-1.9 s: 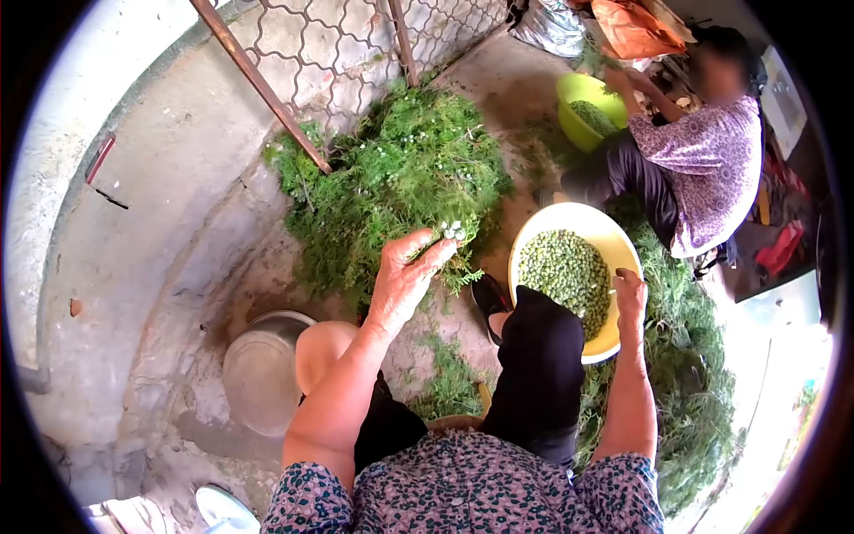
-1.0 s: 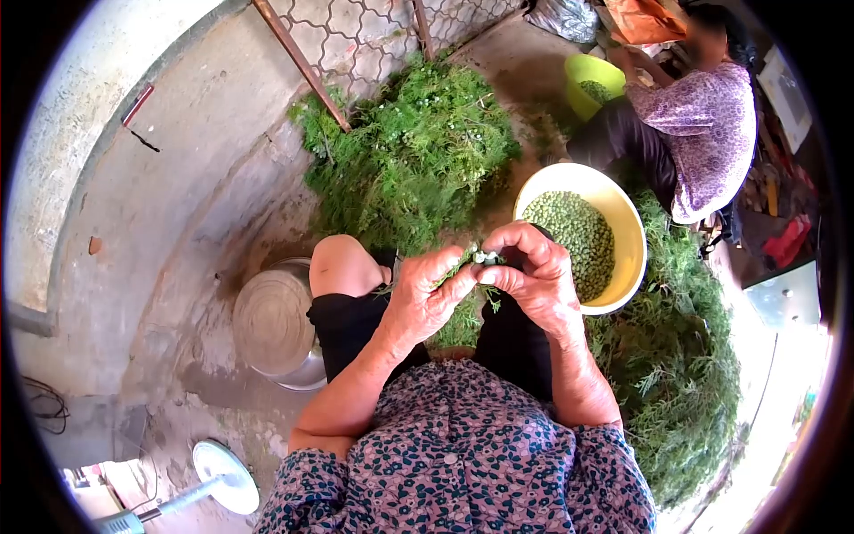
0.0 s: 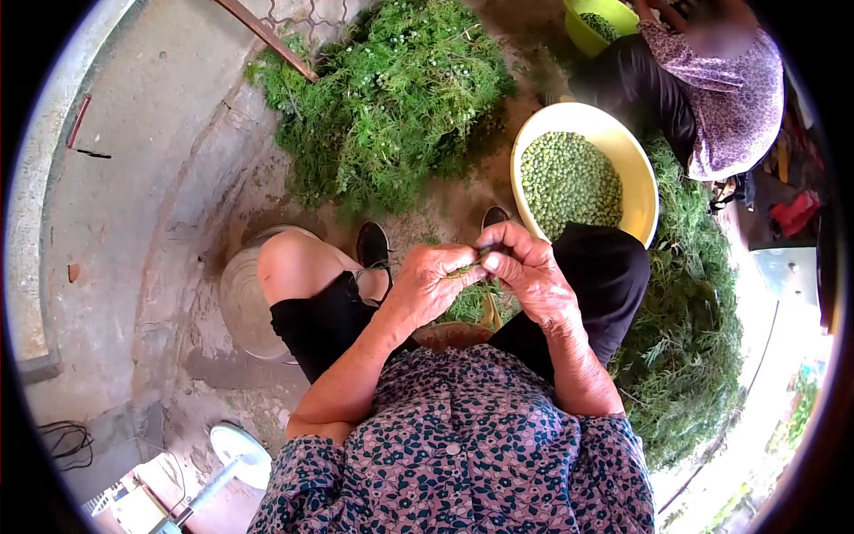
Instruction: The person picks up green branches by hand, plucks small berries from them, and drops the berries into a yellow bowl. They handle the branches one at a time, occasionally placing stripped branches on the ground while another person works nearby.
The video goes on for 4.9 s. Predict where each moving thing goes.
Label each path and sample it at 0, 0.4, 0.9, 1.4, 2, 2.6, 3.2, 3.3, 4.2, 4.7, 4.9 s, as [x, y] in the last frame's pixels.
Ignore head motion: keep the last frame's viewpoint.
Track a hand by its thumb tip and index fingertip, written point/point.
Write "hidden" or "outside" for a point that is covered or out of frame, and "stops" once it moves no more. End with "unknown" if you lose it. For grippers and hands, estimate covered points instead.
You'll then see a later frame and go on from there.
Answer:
small green cypress sprig: [472, 272] [398, 233] [389, 232] [489, 227] hidden hidden hidden hidden hidden hidden hidden
feathery green cypress sprig: hidden hidden hidden hidden hidden hidden hidden hidden [371, 74] [298, 58] [318, 67]
left hand: [485, 270]/[467, 269] [374, 189]/[392, 194] [344, 183]/[361, 184] [321, 176]/[334, 172] [317, 170]/[327, 167] [264, 128]/[274, 125] [251, 107]/[261, 106] [253, 105]/[264, 102] [318, 86]/[335, 96] [290, 69]/[320, 58] [331, 74]/[331, 62]
right hand: [487, 257]/[482, 244] [597, 191]/[601, 170] [494, 273]/[493, 233] [589, 294]/[580, 299] [661, 280]/[659, 268] [494, 257]/[486, 252] [432, 179]/[430, 180] [444, 162]/[443, 164] [411, 60]/[407, 58] [354, 139]/[334, 124] [357, 152]/[345, 138]

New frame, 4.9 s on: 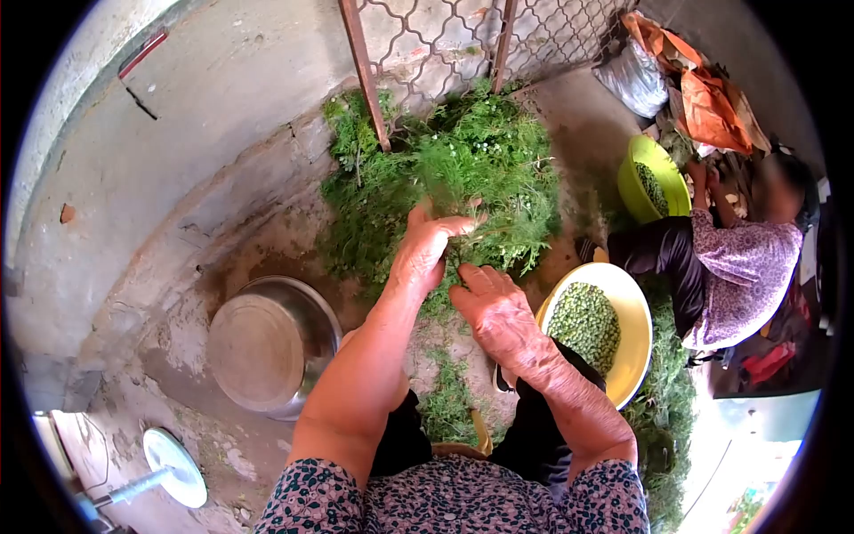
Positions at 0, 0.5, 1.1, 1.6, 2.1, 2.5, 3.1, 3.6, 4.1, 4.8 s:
feathery green cypress sprig: [456, 194] [483, 194] [515, 222] [516, 226] [515, 235] [510, 231] [443, 217] [516, 271] hidden hidden
left hand: [471, 214]/[467, 192] [495, 200]/[494, 194] [517, 222]/[518, 219] [526, 240]/[515, 225] [522, 242]/[514, 229] [516, 235]/[509, 225] [427, 183]/[441, 185] [393, 178]/[396, 183] [400, 182]/[404, 184] [353, 180]/[357, 185]
right hand: [469, 310]/[463, 293] [515, 259]/[526, 239] [523, 237]/[528, 218] [537, 242]/[541, 221] [531, 245]/[530, 224] [529, 240]/[536, 230] [497, 275]/[502, 263] [591, 286]/[580, 296] [676, 417]/[671, 422] [555, 254]/[552, 252]

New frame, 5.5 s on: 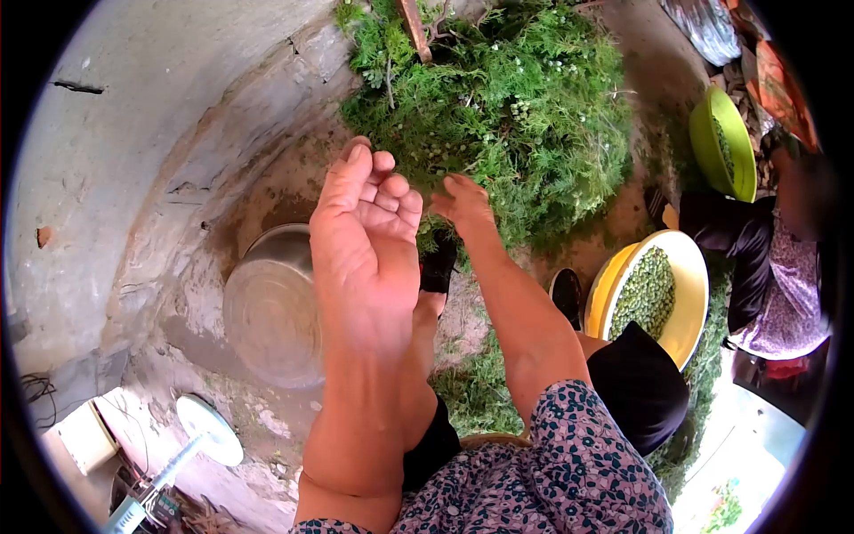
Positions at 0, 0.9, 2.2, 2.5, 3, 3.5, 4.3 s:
bushy green cypress branch: hidden [597, 245] [605, 133] [605, 133] hidden hidden hidden
long cypress branch with berries: hidden hidden [491, 159] [530, 168] [607, 185] [666, 194] [691, 307]
left hand: [352, 152]/[360, 148] [384, 147]/[392, 147] [418, 150]/[426, 141] [420, 148]/[427, 141] [430, 144]/[431, 146] [535, 149]/[534, 133] [709, 283]/[706, 285]
right hand: [447, 181]/[447, 177] [646, 256]/[641, 245] [496, 179]/[498, 166] [535, 184]/[535, 177] [667, 157]/[659, 150] [782, 147]/[775, 154] [752, 239]/[746, 235]

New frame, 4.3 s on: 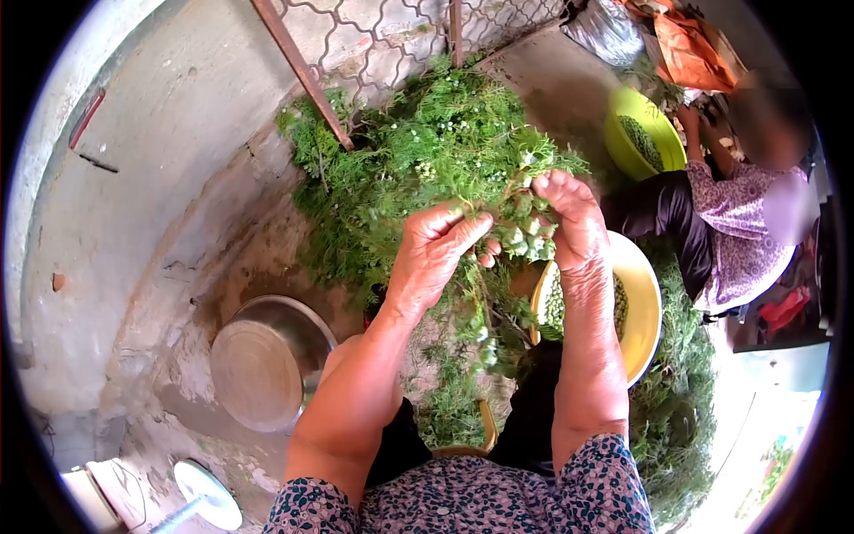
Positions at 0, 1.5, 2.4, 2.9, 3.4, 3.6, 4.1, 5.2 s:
long cypress branch with berries: [494, 247] [485, 225] [491, 229] [485, 230] [482, 232] [475, 233] [479, 234] [484, 244]
left hand: [487, 220]/[493, 224] [488, 200]/[483, 194] [496, 209]/[483, 200] [484, 201]/[468, 192] [495, 210]/[481, 199] [493, 211]/[479, 197] [491, 200]/[480, 187] [476, 189]/[467, 188]
right hand: [542, 175]/[539, 176] [517, 222]/[522, 192] [547, 193]/[535, 183] [546, 185]/[544, 178] [508, 206]/[509, 194] [508, 200]/[507, 191] [515, 192]/[510, 194] [499, 216]/[499, 208]

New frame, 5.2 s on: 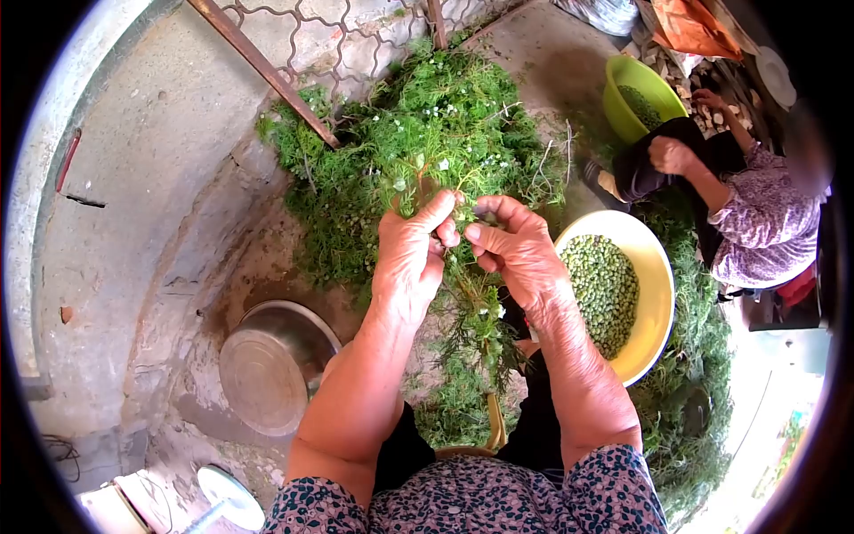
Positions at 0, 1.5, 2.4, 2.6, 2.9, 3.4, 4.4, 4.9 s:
long cypress branch with berries: [460, 254] [472, 253] [469, 263] [477, 264] [479, 269] [483, 269] [479, 278] [493, 277]
left hand: [446, 193]/[438, 190] [479, 204]/[478, 200] [476, 206]/[470, 208] [481, 209]/[477, 210] [497, 223]/[494, 219] [508, 238]/[508, 233] [501, 241]/[499, 247] [507, 225]/[505, 219]
right hand: [475, 221]/[476, 211] [620, 213]/[617, 201] [539, 222]/[546, 198] [497, 242]/[503, 210] [535, 207]/[527, 212] [519, 231]/[516, 206] [531, 219]/[522, 218] [535, 225]/[530, 212]

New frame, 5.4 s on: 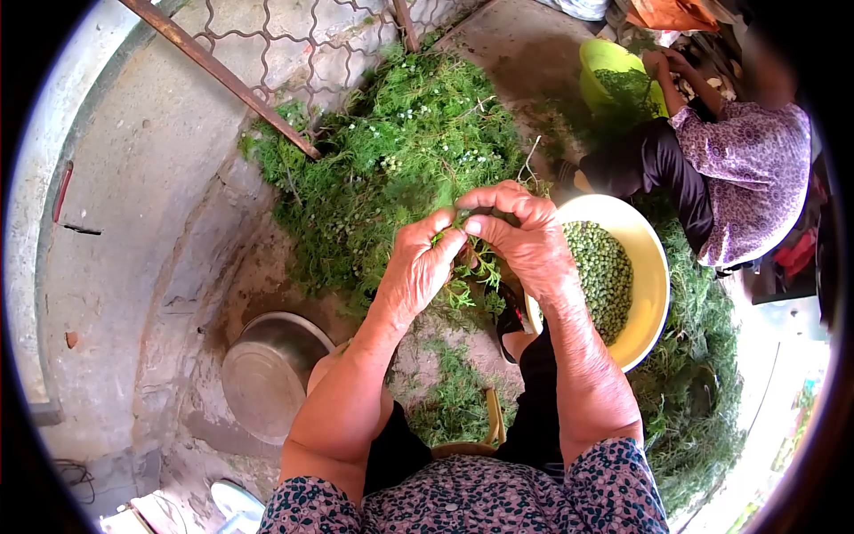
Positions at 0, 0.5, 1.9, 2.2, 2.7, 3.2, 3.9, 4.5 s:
long cypress branch with berries: [456, 264] [452, 257] [423, 300] [426, 316] [418, 364] [423, 377] [392, 399] [427, 382]
handful of green berries: [500, 218] [514, 204] hidden hidden hidden hidden hidden hidden
left hand: [462, 231]/[468, 232] [457, 216]/[461, 220] [378, 206]/[391, 200] [368, 209]/[376, 209] [305, 222]/[341, 216] [297, 437]/[295, 418] [367, 433]/[367, 417] [445, 407]/[435, 390]
right hand: [469, 223]/[467, 205] [523, 173]/[511, 177] [640, 258]/[640, 255] [508, 353]/[498, 313] [467, 396]/[462, 379] [427, 464]/[442, 429] [414, 466]/[422, 441] [481, 438]/[489, 427]

